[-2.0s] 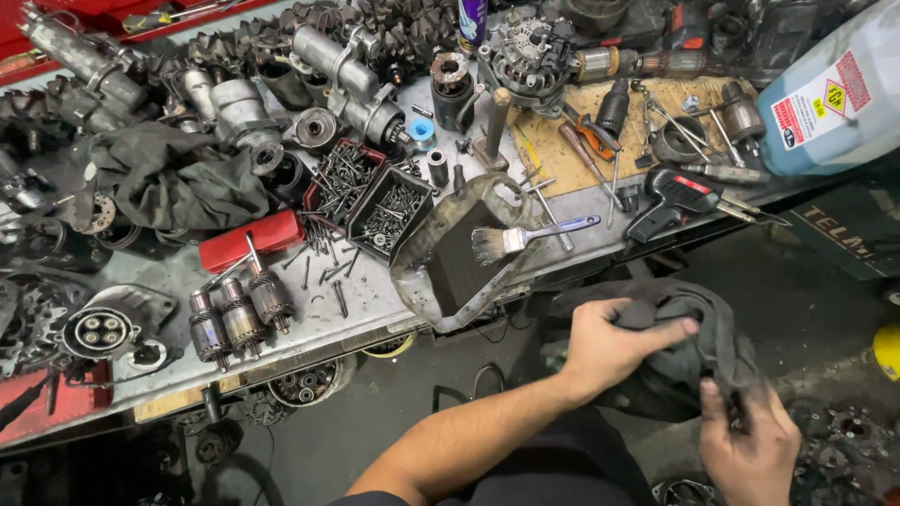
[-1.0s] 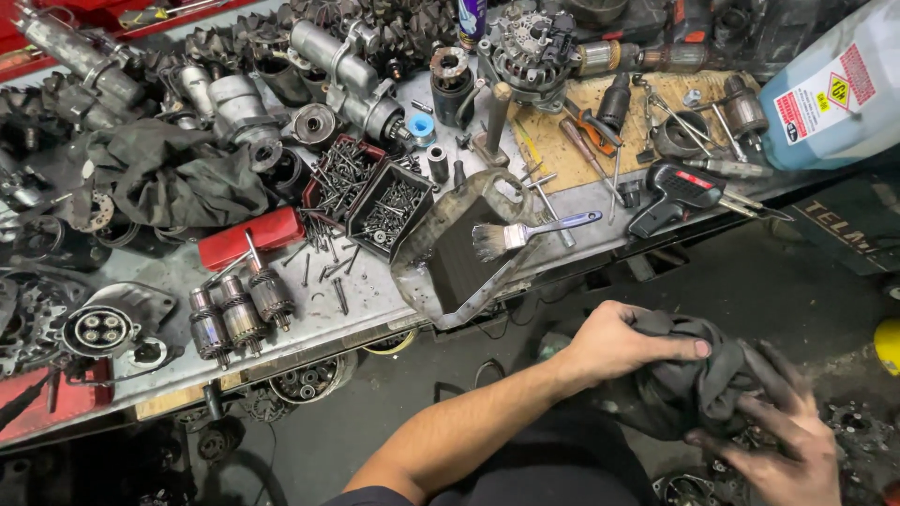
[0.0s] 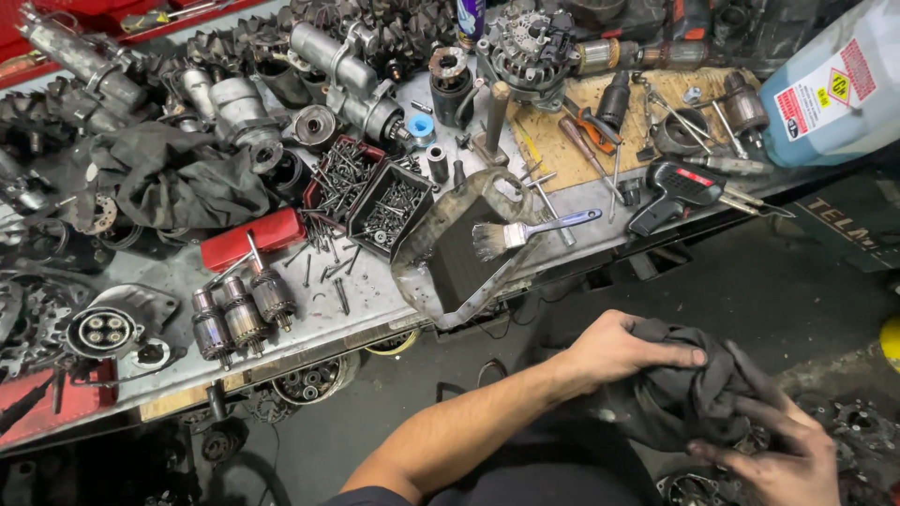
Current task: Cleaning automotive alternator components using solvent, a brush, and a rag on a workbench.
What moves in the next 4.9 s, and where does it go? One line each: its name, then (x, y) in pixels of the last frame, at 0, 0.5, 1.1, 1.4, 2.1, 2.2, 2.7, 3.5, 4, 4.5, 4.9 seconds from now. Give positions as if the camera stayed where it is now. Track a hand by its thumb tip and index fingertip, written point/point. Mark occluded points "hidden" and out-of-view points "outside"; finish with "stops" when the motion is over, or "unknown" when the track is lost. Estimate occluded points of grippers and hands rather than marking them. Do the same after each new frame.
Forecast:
dark grey rag: (689, 387) (680, 376) (665, 368) (662, 366) (672, 363) (675, 361) (673, 360) (678, 340) (631, 297) (672, 340) (658, 335)
round black alternator cover: hidden hidden hidden hidden hidden hidden hidden hidden (683, 329) (719, 357) (711, 353)
left hand: (690, 360)/(680, 364) (696, 352)/(688, 350) (660, 324)/(664, 328) (668, 328)/(670, 328) (670, 332)/(672, 330) (667, 330)/(668, 329) (672, 331)/(669, 326) (642, 298)/(642, 341) (602, 264)/(629, 279) (635, 297)/(639, 322) (623, 323)/(645, 304)
right hand: (697, 459)/(722, 407) (713, 423)/(742, 397) (699, 436)/(706, 382) (691, 433)/(704, 379) (704, 399)/(713, 375) (710, 395)/(725, 374) (710, 396)/(732, 392) (725, 357)/(738, 322) (587, 399)/(605, 359) (659, 384)/(721, 335) (683, 409)/(748, 380)

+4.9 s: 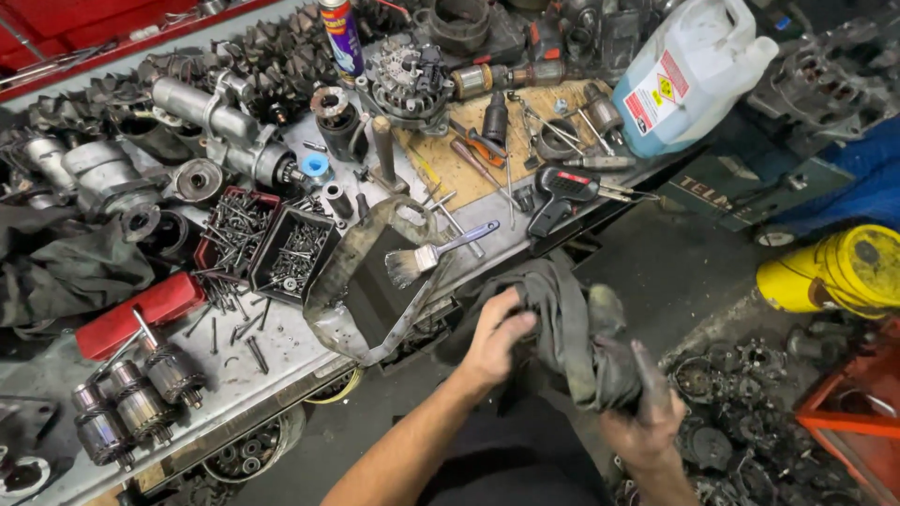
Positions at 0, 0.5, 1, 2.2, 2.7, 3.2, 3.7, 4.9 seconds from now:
dark grey rag: (562, 330) (571, 345) (595, 335) (592, 361) (604, 388) (598, 388) (593, 380) (589, 390)
round black alternator cover: (607, 337) (641, 393) (671, 391) hidden hidden hidden hidden (589, 353)
left hand: (531, 326)/(547, 305) (556, 382)/(554, 344) (509, 343)/(518, 330) (587, 398)/(584, 376) (583, 404)/(573, 386) (576, 405)/(567, 383) (568, 392)/(553, 378) (558, 418)/(569, 343)
right hand: (598, 394)/(640, 355) (611, 411)/(651, 369) (647, 414)/(697, 373) (647, 421)/(640, 402) (634, 421)/(634, 402) (626, 426)/(621, 403) (649, 389)/(642, 369) (619, 391)/(628, 357)

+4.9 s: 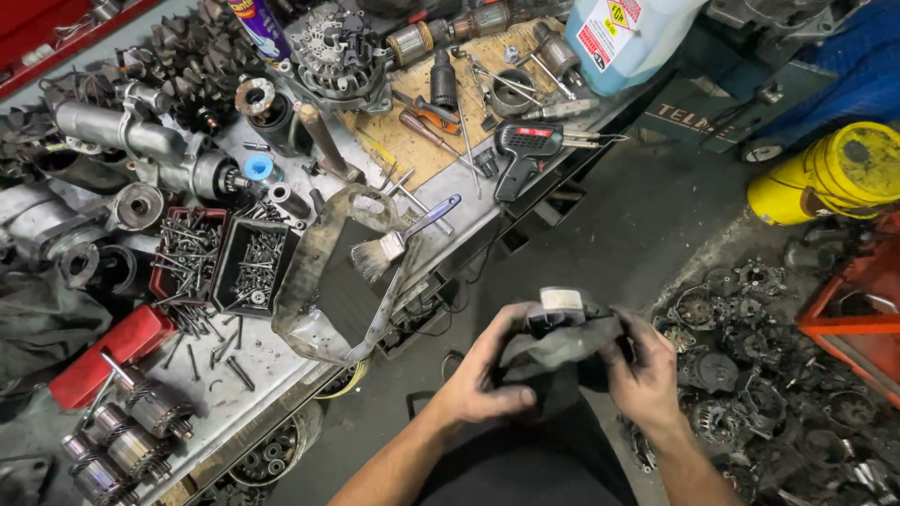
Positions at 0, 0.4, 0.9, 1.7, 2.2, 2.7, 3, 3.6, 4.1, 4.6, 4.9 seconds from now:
dark grey rag: (570, 354) (597, 342) (523, 318) (539, 403) (554, 423) (574, 402) (579, 375) (555, 309) (578, 321) (564, 316) (572, 324)
round black alternator cover: (565, 316) (562, 327) (562, 341) (548, 364) (557, 388) (546, 356) (544, 340) (546, 353) (547, 333) (534, 328) (532, 337)
left hand: (535, 394)/(539, 313) (553, 354)/(550, 317) (550, 363)/(552, 320) (543, 385)/(545, 364) (553, 409)/(554, 390) (553, 372)/(550, 358) (541, 366)/(545, 338) (543, 377)/(543, 331) (547, 367)/(546, 330) (537, 340)/(537, 307) (556, 371)/(540, 323)
right hand: (604, 346)/(610, 310) (611, 338)/(619, 325) (583, 342)/(583, 327) (597, 387)/(576, 361) (614, 417)/(585, 380) (636, 390)/(639, 383) (595, 382)/(590, 321) (582, 367)/(583, 354) (574, 358)/(592, 313) (578, 347)/(584, 318) (588, 350)/(583, 323)

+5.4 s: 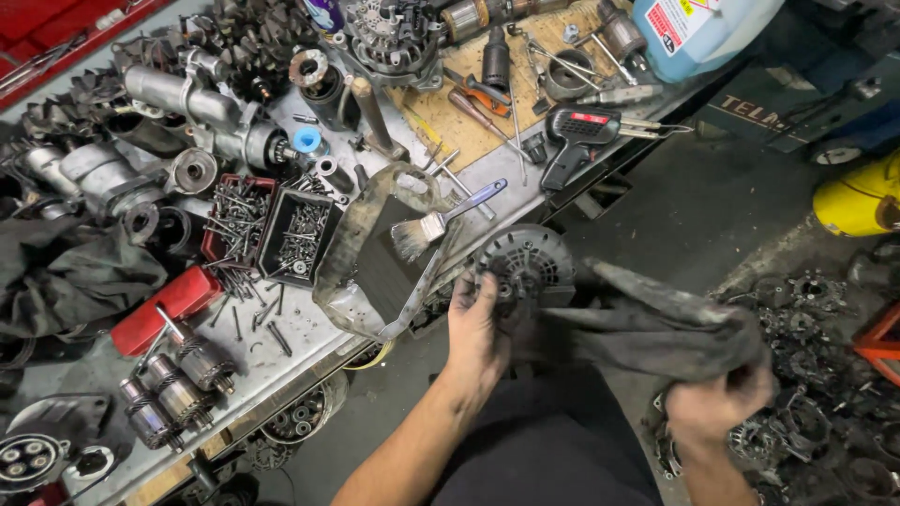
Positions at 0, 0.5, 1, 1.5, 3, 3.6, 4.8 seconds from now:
dark grey rag: (661, 330) (653, 322) (591, 327) (603, 350) (617, 390) (594, 345) (571, 380)
round black alternator cover: (525, 273) (547, 286) (545, 305) (565, 324) (569, 362) (564, 327) (519, 314)
left hand: (491, 279)/(490, 264) (517, 279)/(508, 268) (573, 337)/(551, 266) (587, 401)/(548, 242) (561, 440)/(586, 285) (578, 393)/(570, 272) (524, 370)/(500, 247)
right hand: (704, 347)/(745, 336) (735, 310)/(712, 304) (631, 315)/(617, 300) (593, 326)/(592, 306) (643, 366)/(615, 346) (603, 382)/(584, 337) (569, 412)/(572, 369)

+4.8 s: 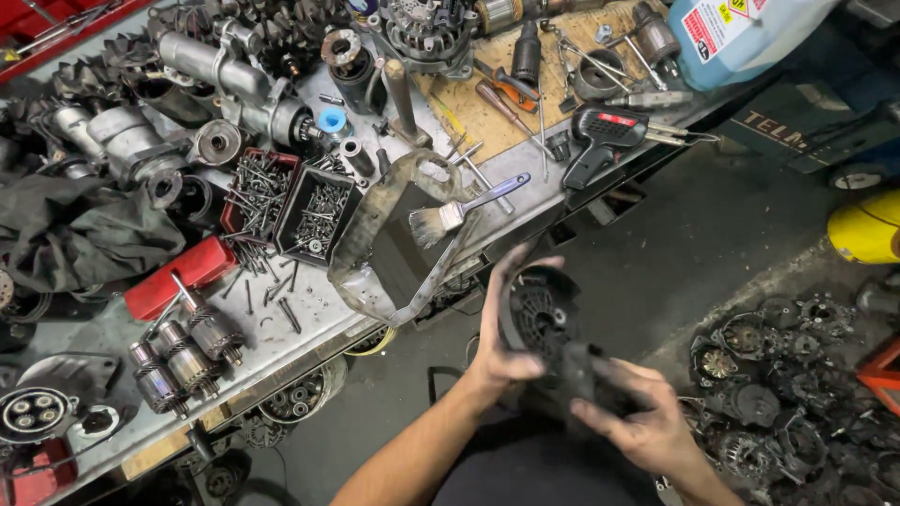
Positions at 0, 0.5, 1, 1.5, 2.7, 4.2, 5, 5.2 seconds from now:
dark grey rag: (584, 382) (588, 349) (540, 333) (561, 316) (548, 331) (569, 289) (552, 300) (552, 291)
round black alternator cover: (541, 312) (541, 307) (554, 310) (548, 315) (537, 292) (520, 232) (523, 232) (508, 237)
left hand: (544, 367)/(526, 244) (499, 297)/(556, 264) (511, 289)/(572, 268) (519, 277)/(572, 275) (526, 287)/(540, 231) (473, 222)/(516, 160) (487, 235)/(514, 171) (473, 240)/(492, 174)
right hand: (579, 414)/(585, 372) (604, 370)/(588, 351) (572, 354)/(550, 340) (591, 314)/(588, 310) (565, 352)/(559, 327) (613, 291)/(602, 272) (561, 319)/(558, 260) (528, 340)/(517, 278)

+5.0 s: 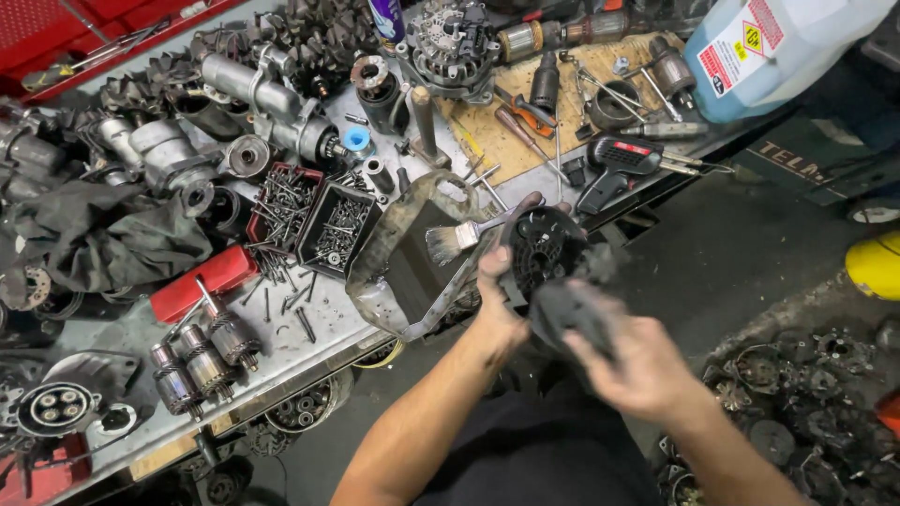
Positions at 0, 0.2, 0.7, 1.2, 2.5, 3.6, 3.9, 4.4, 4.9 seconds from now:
dark grey rag: (570, 320) (571, 312) (562, 316) (561, 341) (581, 353) (552, 320) (572, 323) (556, 323) (568, 339)
round black alternator cover: (544, 253) (529, 257) (535, 270) (545, 278) (553, 290) (502, 274) (498, 282) (510, 291) (517, 286)
left hand: (509, 254)/(537, 194) (495, 259)/(516, 196) (517, 271)/(532, 212) (518, 264)/(544, 219) (509, 295)/(544, 259) (480, 279)/(502, 225) (457, 266)/(508, 226) (520, 292)/(503, 225) (522, 288)/(508, 222)
right hand: (577, 340)/(577, 282) (545, 359)/(537, 298) (575, 343)/(553, 311) (561, 372)/(553, 310) (612, 306)/(609, 281) (547, 394)/(537, 322) (577, 376)/(574, 305) (572, 357)/(539, 315) (583, 375)/(548, 336)

